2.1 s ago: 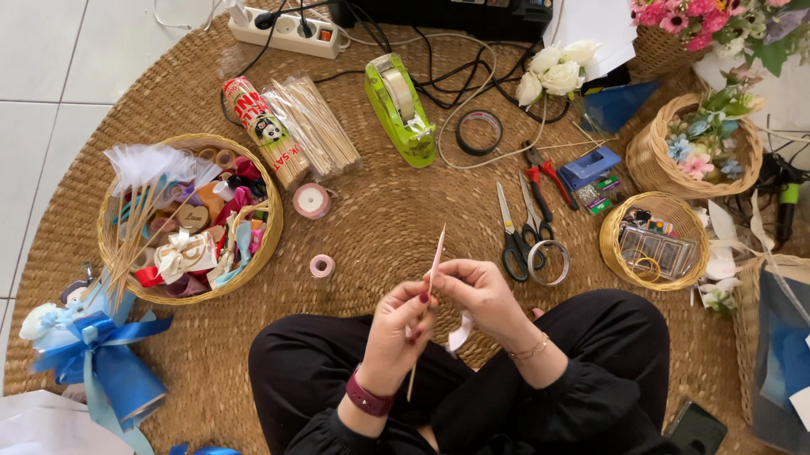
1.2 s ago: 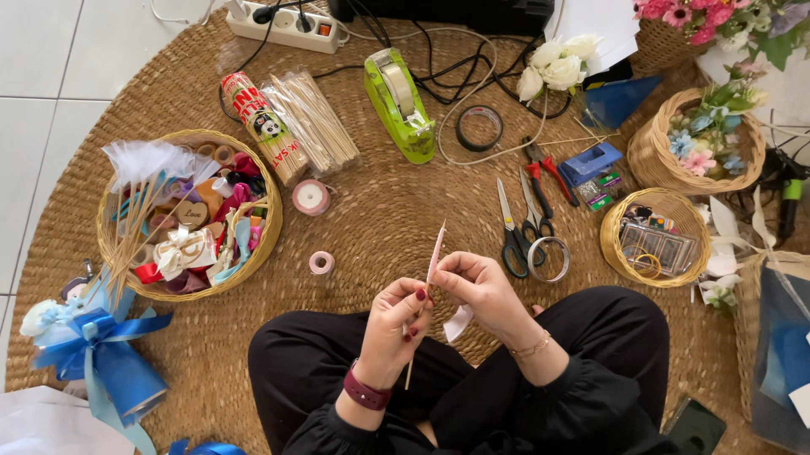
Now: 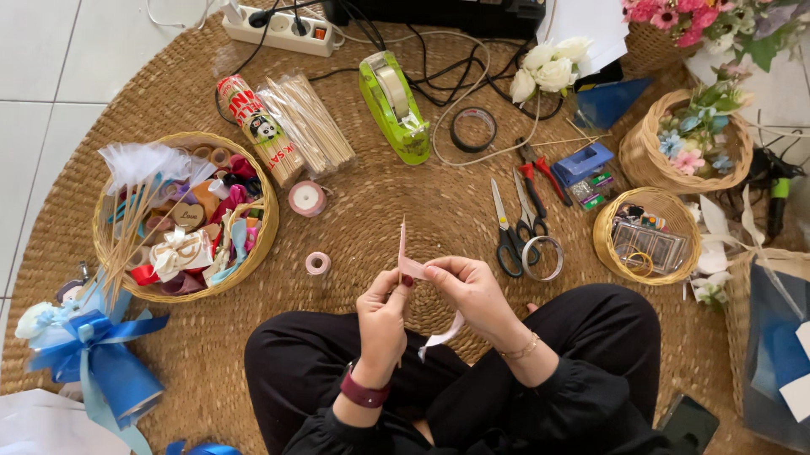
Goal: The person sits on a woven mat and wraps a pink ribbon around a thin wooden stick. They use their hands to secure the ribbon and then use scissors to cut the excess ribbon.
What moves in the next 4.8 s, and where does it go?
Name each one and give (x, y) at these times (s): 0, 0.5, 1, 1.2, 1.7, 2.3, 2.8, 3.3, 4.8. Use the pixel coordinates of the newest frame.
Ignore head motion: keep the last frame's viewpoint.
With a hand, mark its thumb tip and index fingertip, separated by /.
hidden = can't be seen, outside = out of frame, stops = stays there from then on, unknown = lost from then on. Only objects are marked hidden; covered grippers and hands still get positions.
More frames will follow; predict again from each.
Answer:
pink ribbon strip: (430, 281) (423, 281) (432, 298) (449, 312) (446, 311) (450, 316) stops
left hand: (410, 277)/(414, 271) (394, 276)/(403, 277) (409, 277)/(415, 279) (410, 279)/(414, 287) (409, 279)/(407, 292) (410, 278)/(414, 279) stops

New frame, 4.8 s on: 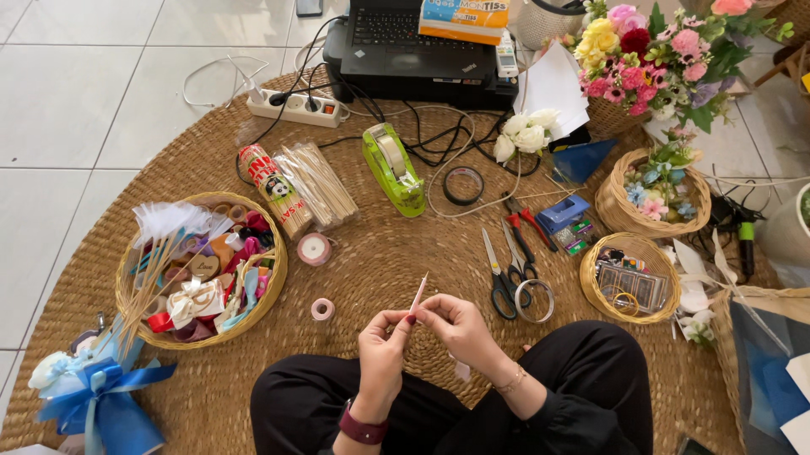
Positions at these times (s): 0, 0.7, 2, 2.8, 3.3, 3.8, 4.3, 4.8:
thin wooden stick: (408, 320) (405, 327) (417, 319) (418, 346) (435, 310) (426, 308) (418, 317) (419, 318)
pink ribbon strip: (453, 354) (449, 352) (448, 348) (453, 349) (467, 320) (449, 305) (449, 342) (456, 340)
left hand: (410, 317)/(412, 319) (411, 320)/(415, 311) (420, 321)/(419, 323) (420, 327)/(422, 325) (425, 327)/(431, 333) (436, 330)/(428, 300) (417, 321)/(423, 320) (419, 321)/(422, 318)
right hand: (416, 314)/(414, 318) (419, 315)/(413, 314) (422, 310)/(414, 313) (425, 320)/(415, 318) (456, 284)/(449, 281) (438, 294)/(432, 298) (426, 309)/(420, 306) (425, 308)/(430, 319)

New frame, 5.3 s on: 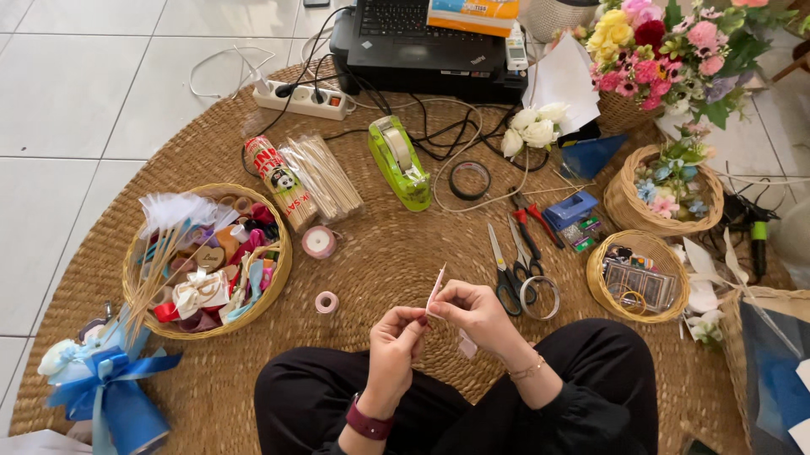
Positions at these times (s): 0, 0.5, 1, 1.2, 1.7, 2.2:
thin wooden stick: (423, 318) (420, 334) (416, 321) (389, 307) (364, 290) (372, 287)
pink ribbon strip: (461, 334) (457, 340) (448, 330) (421, 297) (375, 289) (381, 290)
small black-handled scissors: (521, 254) (521, 254) (521, 254) (521, 254) (522, 243) (498, 247)
left hand: (422, 319)/(423, 316) (422, 320)/(422, 322) (422, 314)/(427, 321) (391, 299)/(397, 302) (365, 284)/(372, 289) (372, 282)/(375, 285)
right hand: (430, 307)/(434, 311) (429, 310)/(427, 314) (421, 317)/(420, 313) (436, 317)/(434, 305) (526, 257)/(537, 256) (495, 251)/(499, 237)

